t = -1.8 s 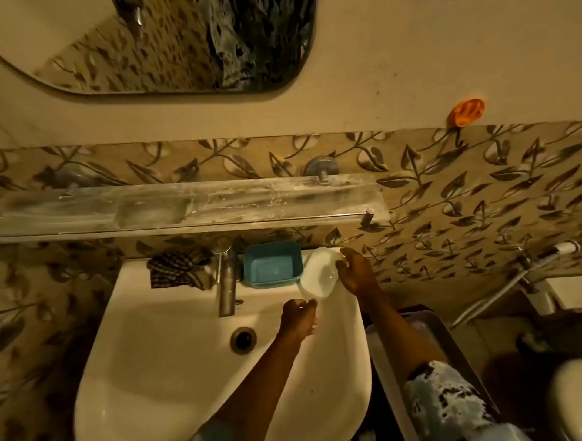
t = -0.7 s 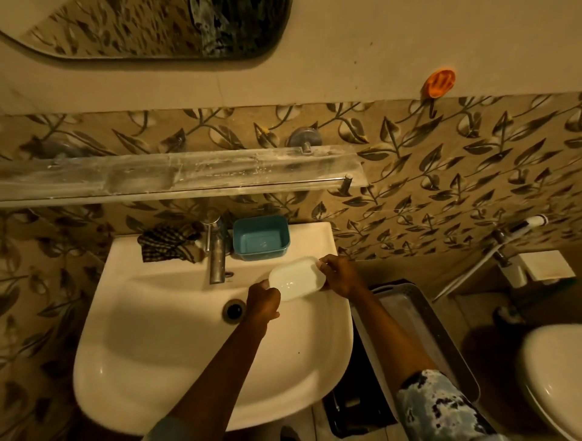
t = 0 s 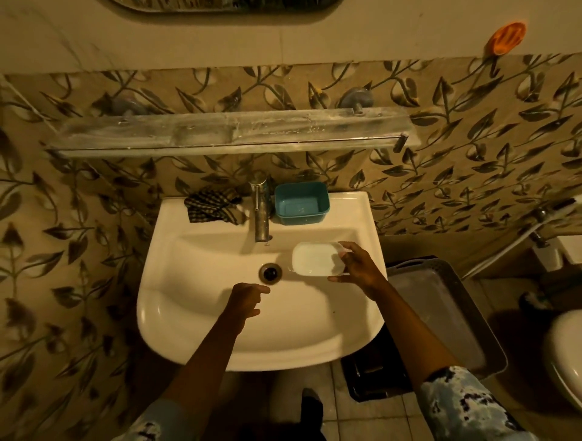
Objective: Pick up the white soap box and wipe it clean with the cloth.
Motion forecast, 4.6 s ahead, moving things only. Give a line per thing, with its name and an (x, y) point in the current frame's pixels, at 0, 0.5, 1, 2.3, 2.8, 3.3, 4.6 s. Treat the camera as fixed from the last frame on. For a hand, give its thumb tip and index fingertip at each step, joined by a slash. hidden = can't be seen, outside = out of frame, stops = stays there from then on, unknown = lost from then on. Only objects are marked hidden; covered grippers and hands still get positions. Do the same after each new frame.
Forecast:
white soap box: (318, 259) (316, 251) (321, 234) (305, 252) (308, 256) (321, 245) (312, 256)
left hand: (261, 297)/(268, 293) (235, 307)/(248, 303) (237, 313)/(249, 309) (242, 314)/(246, 309) (242, 310)/(251, 303) (240, 302)/(249, 297) (209, 225)/(215, 200)
right hand: (331, 258)/(335, 248) (335, 248)/(333, 233) (342, 232)/(340, 213) (319, 272)/(314, 249) (326, 266)/(319, 248) (332, 267)/(330, 246) (328, 249)/(315, 254)

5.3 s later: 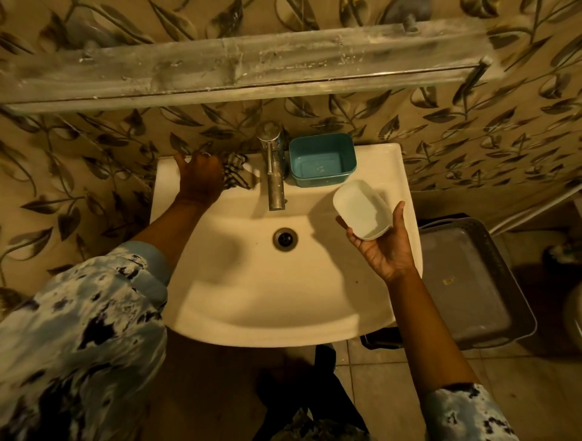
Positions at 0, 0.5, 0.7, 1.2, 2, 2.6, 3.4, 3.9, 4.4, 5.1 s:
white soap box: (363, 210) (344, 215) (331, 242) (313, 270) (343, 279) (342, 247) (346, 238) (349, 261) (351, 242) (343, 243)
checkered cloth: (233, 170) (234, 173) (221, 187) (266, 269) (337, 246) (349, 271) (359, 263) (339, 239) (343, 271) (334, 267)
left hand: (213, 185)/(203, 181) (224, 178)/(212, 172) (211, 180)/(205, 168) (255, 250)/(254, 249) (328, 264)/(329, 256) (338, 292)/(354, 273) (359, 280)/(363, 270) (324, 253)/(327, 242) (352, 260)/(355, 254) (333, 271)/(330, 255)
right hand: (395, 200)/(357, 201) (336, 228)/(350, 201) (330, 239)/(336, 222) (330, 254)/(303, 261) (351, 256)/(336, 255) (362, 245)/(342, 245) (365, 240)/(362, 224) (351, 245)/(345, 230) (355, 236)/(357, 218) (351, 241)/(352, 227)

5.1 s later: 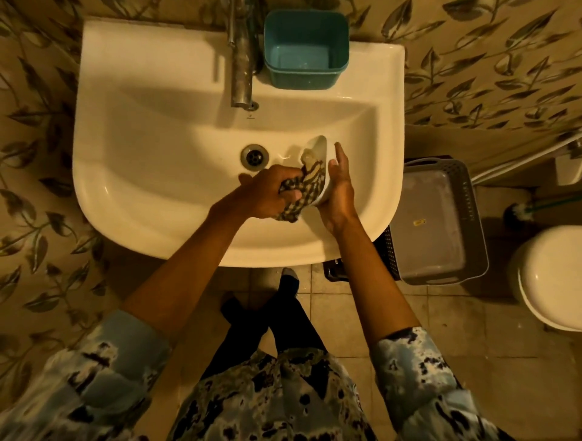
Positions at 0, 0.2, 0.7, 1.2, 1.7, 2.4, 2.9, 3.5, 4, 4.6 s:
white soap box: (319, 164) (313, 166) (315, 151) (315, 167) (302, 184) (308, 175) (303, 182) (292, 196) (298, 199) (292, 196)
checkered cloth: (304, 185) (272, 173) (278, 170) (290, 144) (289, 141) (270, 175) (272, 155) (267, 152) (267, 159) (261, 172)
left hand: (303, 192)/(302, 176) (267, 162)/(266, 157) (276, 175)/(271, 162) (289, 155)/(282, 143) (282, 148)/(284, 139) (273, 174)/(272, 163) (275, 164)/(267, 154) (272, 164)/(272, 155) (274, 176)/(260, 156) (264, 175)/(264, 166)
right hand: (327, 161)/(331, 146) (334, 156)/(325, 148) (335, 149)/(330, 134) (331, 166)/(332, 153) (319, 162)/(308, 159) (312, 142)/(317, 165) (292, 149)/(314, 142) (310, 158)/(296, 167) (308, 159)/(296, 168) (302, 170)/(293, 171)

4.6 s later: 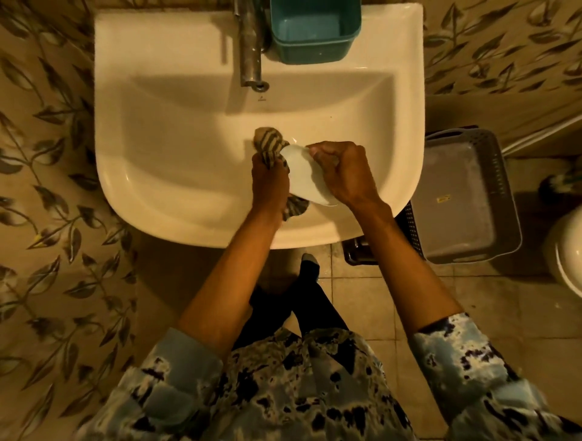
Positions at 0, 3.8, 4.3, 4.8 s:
white soap box: (307, 175) hidden hidden (355, 145)
checkered cloth: (275, 153) hidden hidden (176, 31)

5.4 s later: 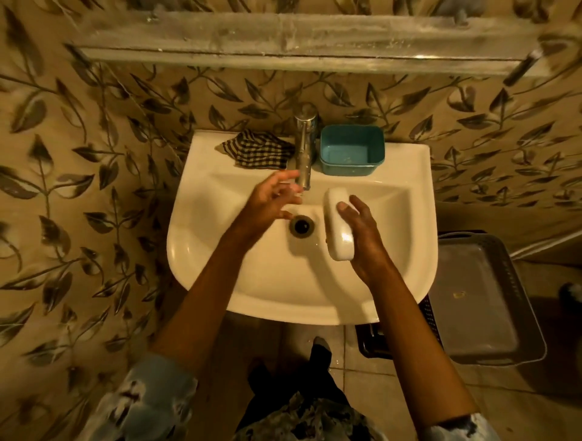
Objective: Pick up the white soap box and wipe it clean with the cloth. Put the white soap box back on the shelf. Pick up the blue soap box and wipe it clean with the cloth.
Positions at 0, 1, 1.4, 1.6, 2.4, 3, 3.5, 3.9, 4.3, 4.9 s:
white soap box: (338, 224) outside (245, 18) (248, 25) (246, 32) (246, 32) (246, 32) hidden hidden hidden
checkered cloth: (257, 150) (257, 150) (257, 150) (257, 150) (257, 150) (257, 150) (269, 155) (270, 193) (355, 213) (342, 256)
blue soap box: (351, 149) (351, 149) (351, 149) (351, 149) (351, 149) (366, 199) (374, 229) (353, 231) (340, 256) (359, 229)
left hand: (297, 187)/(299, 172) outside (215, 35)/(208, 25) (220, 44)/(213, 36) (247, 221)/(252, 211) (265, 195)/(265, 182) (269, 159)/(270, 148) (271, 181)/(275, 171) (344, 219)/(355, 206) (342, 271)/(362, 237)
right hand: (335, 205)/(345, 195) (277, 4)/outside (276, 39)/(286, 15) (277, 45)/(288, 21) (356, 175)/(359, 158) (379, 194)/(370, 195) (390, 226)/(380, 223) (366, 229)/(358, 229) (352, 241)/(340, 236) (367, 243)/(357, 235)

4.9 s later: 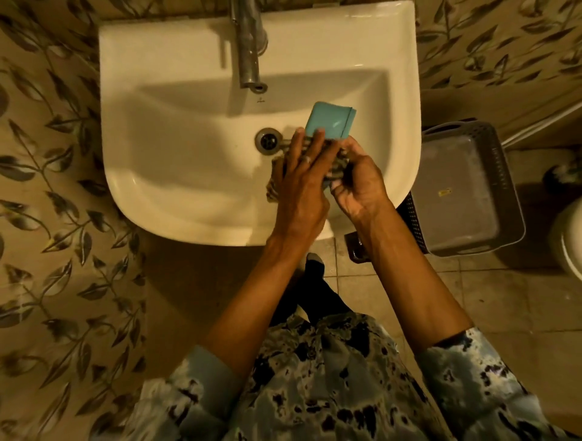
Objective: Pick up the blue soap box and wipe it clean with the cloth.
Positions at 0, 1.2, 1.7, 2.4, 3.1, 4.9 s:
checkered cloth: (309, 166) (315, 175) (324, 149) (257, 145) (288, 177) (286, 99)
blue soap box: (328, 130) (329, 140) (323, 186) (313, 155) (322, 163) (335, 117)
left hand: (312, 183)/(331, 139) (313, 210)/(336, 174) (315, 157)/(330, 133) (251, 152)/(258, 113) (313, 198)/(328, 155) (294, 114)/(306, 80)
right hand: (338, 146)/(325, 138) (345, 148)/(327, 140) (330, 158)/(313, 156) (353, 107)/(339, 147) (358, 133)/(344, 166) (361, 97)/(342, 103)

